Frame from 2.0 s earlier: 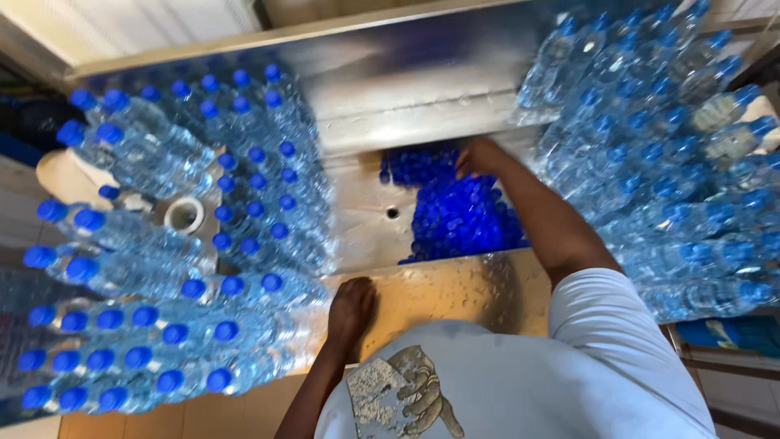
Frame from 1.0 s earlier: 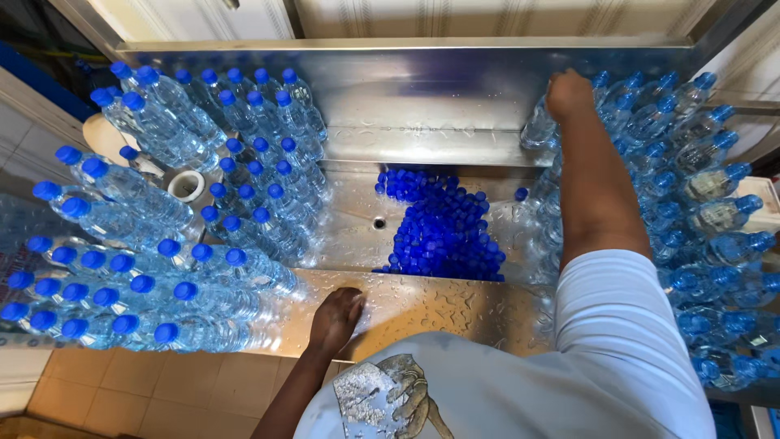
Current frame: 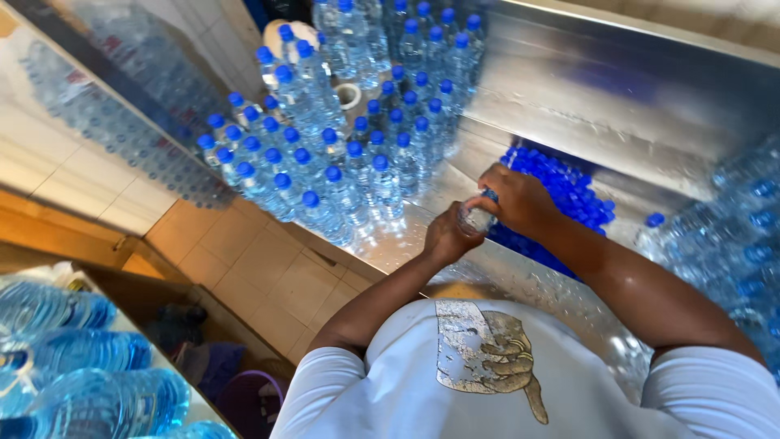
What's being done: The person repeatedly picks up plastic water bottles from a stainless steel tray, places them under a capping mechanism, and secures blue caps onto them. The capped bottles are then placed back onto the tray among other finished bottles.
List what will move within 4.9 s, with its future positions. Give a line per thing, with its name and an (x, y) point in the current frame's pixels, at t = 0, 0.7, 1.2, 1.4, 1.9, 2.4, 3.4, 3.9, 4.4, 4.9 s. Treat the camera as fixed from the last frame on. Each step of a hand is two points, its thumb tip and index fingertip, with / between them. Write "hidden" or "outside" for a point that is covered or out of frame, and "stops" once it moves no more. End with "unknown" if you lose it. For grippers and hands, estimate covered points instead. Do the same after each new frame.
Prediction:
clear plastic water bottle: (475, 218) (436, 227) (449, 268) (447, 223) (406, 239) (374, 229) (375, 214) stops
blue bottle cap: (490, 196) (476, 206) (490, 240) (468, 235) (416, 222) (372, 211) (358, 193) stops
blue bottle cap: hidden hidden hidden hidden hidden hidden hidden hidden (663, 281) (646, 295)
left hand: (488, 231)/(467, 213) (452, 243)/(433, 215) (462, 290)/(474, 268) (459, 242)/(443, 211) (426, 230)/(419, 235) (389, 239)/(363, 216) (425, 245)/(418, 252) (451, 225)/(442, 226) (501, 253)/(502, 245) (491, 253)/(491, 248)
right hand: (469, 201)/(480, 186) (467, 200)/(474, 202) (485, 242)/(473, 227) (478, 192)/(477, 200) (452, 220)/(455, 235) (371, 222)/(378, 205) (488, 180)/(486, 168) (540, 209)/(537, 211) (640, 276)/(637, 265) (741, 352)/(750, 357)

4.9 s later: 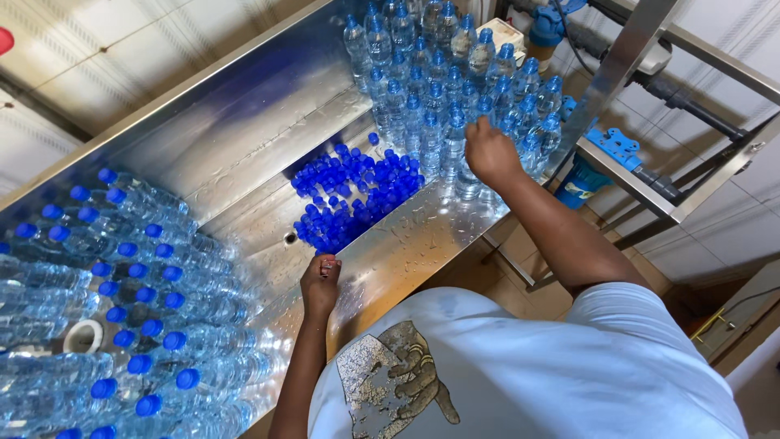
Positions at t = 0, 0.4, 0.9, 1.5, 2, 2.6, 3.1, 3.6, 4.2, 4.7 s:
clear plastic water bottle: (472, 168) (371, 236) (315, 260) (291, 265) (271, 239) (176, 168) (172, 177) stops
clear plastic water bottle: hidden hidden hidden hidden hidden hidden hidden hidden (453, 139) (331, 232)
blue bottle cap: (399, 177) (397, 195) hidden hidden (286, 192) (138, 146) (138, 153) stops
left hand: (338, 262)/(334, 259) (307, 253)/(339, 250) (288, 271)/(283, 270) (255, 295)/(260, 293) (287, 269)/(252, 260) (335, 316)/(285, 300) (341, 320)/(289, 305) (329, 326)/(284, 313) (310, 315)/(301, 314) (278, 246)/(314, 244)
right hand: (472, 139)/(476, 136) (390, 190)/(379, 185) (337, 213)/(331, 219) (292, 210)/(296, 217) (274, 188)/(295, 200) (163, 174)/(191, 149) (288, 229)/(281, 214) (362, 176)/(355, 180) (456, 122)/(464, 116) (356, 177)/(338, 174)

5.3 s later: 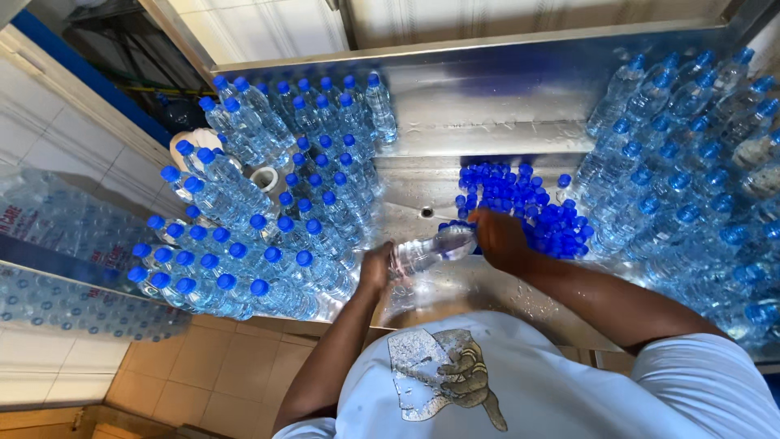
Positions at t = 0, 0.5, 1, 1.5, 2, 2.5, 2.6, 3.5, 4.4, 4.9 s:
clear plastic water bottle: (433, 249) (420, 233) (426, 226) (423, 167) (401, 113) stops
clear plastic water bottle: hidden hidden hidden hidden hidden hidden hidden (537, 288) (434, 231) (426, 229)
blue bottle cap: hidden (469, 205) (455, 163) (444, 130) (397, 86) (399, 78) stops
blue bottle cap: hidden hidden hidden hidden hidden hidden (488, 183) (590, 286) hidden hidden
left hand: (397, 251)/(399, 253) (380, 233)/(389, 240) (389, 240)/(387, 242) (410, 270)/(392, 231) (394, 321)/(381, 270) (393, 314)/(383, 266) (393, 305)/(383, 261) (429, 245)/(429, 249) (380, 227)/(386, 230) (385, 224)/(391, 236)
right hand: (471, 219)/(468, 215) (460, 212)/(470, 202) (462, 194)/(475, 210) (406, 186)/(423, 173) (395, 138)/(415, 113) (464, 208)/(465, 204) (489, 200)/(483, 194) (573, 275)/(579, 268) (483, 188)/(461, 177) (465, 212)/(464, 196)

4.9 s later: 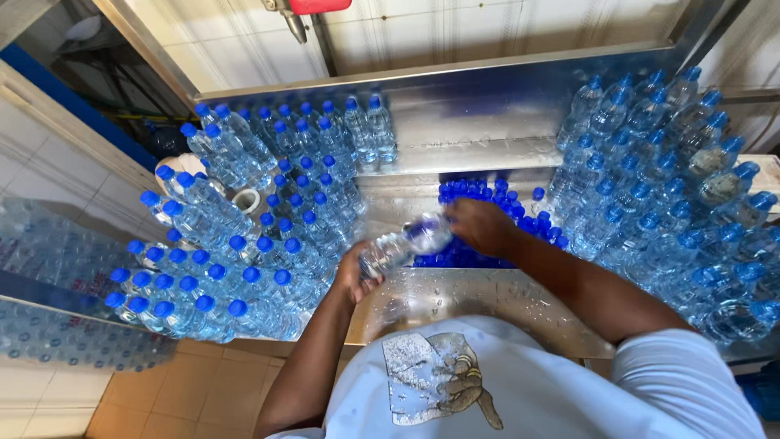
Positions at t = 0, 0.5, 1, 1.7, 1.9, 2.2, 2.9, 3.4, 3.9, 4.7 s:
clear plastic water bottle: (406, 244) (410, 242) (403, 221) (408, 131) (410, 124) stops
clear plastic water bottle: hidden hidden hidden hidden hidden hidden hidden hidden (678, 273) (442, 242)
blue bottle cap: hidden hidden (409, 177) (400, 96) (405, 93) stops
left hand: (368, 241)/(375, 253) (368, 241)/(372, 252) (379, 235)/(388, 231) (390, 328)/(374, 281) (392, 330)/(375, 282) (387, 327)/(374, 285) (379, 295)/(371, 273) (378, 286)/(373, 271) (384, 280)/(375, 262) (407, 235)/(401, 229)
right hand: (446, 225)/(444, 209) (455, 218)/(464, 221) (413, 220)/(418, 220) (400, 134)/(421, 114) (424, 153)/(433, 139) (456, 207)/(457, 201) (473, 215)/(468, 200) (537, 232)/(546, 223) (689, 242)/(720, 240) (494, 222)/(484, 222)

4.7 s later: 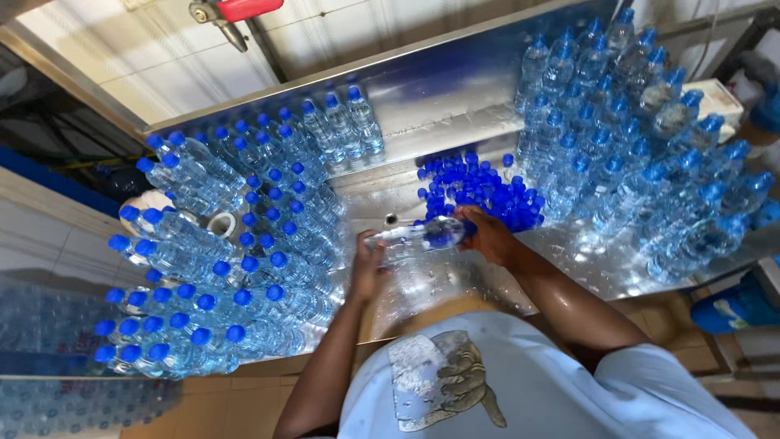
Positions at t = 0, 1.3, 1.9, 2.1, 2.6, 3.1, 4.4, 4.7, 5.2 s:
clear plastic water bottle: (418, 238) (399, 133) (392, 112) stops
clear plastic water bottle: hidden hidden hidden hidden (689, 233) (513, 258) (422, 209) (426, 180) (410, 107)
blue bottle cap: (468, 228) (397, 113) (380, 84) stops
blue bottle cap: hidden hidden hidden hidden hidden (563, 248) hidden hidden (403, 76)
left hand: (381, 237)/(375, 232) (391, 302)/(351, 271) (388, 304)/(354, 274) (391, 306)/(358, 276) (382, 286)/(361, 263) (407, 241)/(421, 254) (383, 220)/(385, 218) (425, 227)/(409, 196) (385, 301)/(351, 272)
right hand: (465, 208)/(456, 210) (390, 119)/(397, 98) (413, 189)/(414, 181) (419, 197)/(419, 184) (712, 202)/(741, 200) (547, 246)/(552, 243) (460, 169)/(467, 192) (445, 140)/(449, 155) (400, 103)/(419, 89)

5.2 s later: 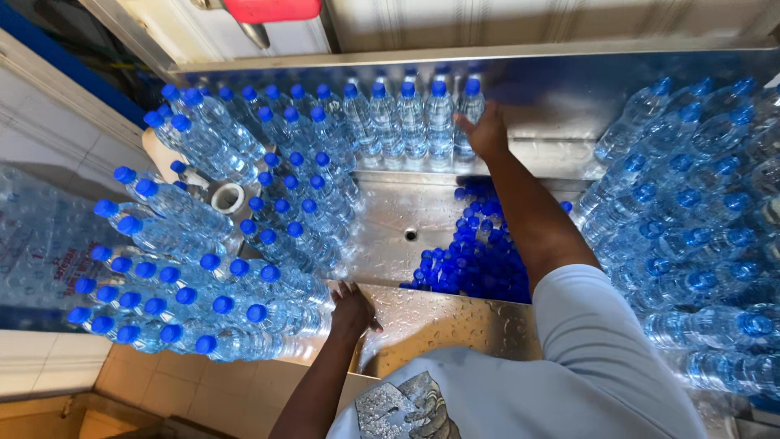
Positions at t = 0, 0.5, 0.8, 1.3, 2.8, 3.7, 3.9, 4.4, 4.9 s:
clear plastic water bottle: hidden hidden hidden (634, 284) (443, 293) (500, 160) (509, 135) stops
blue bottle cap: hidden hidden hidden hidden hidden (502, 137) (525, 105) (515, 93) (515, 93)
left hand: (378, 326)/(352, 282) (375, 306)/(351, 284) (382, 310)/(369, 302) (382, 319)/(365, 298) (395, 274)/(401, 285) (396, 337)/(370, 288) (401, 337)/(369, 284) (400, 330)/(374, 290) (410, 294)/(404, 252)
right hand: (458, 112)/(486, 101) (454, 191)/(452, 192) (500, 210)/(504, 196) (653, 245)/(664, 246) (486, 250)/(488, 247) (486, 135)/(502, 129) (509, 102)/(522, 98) (479, 187)/(482, 189) (550, 279)/(560, 275)

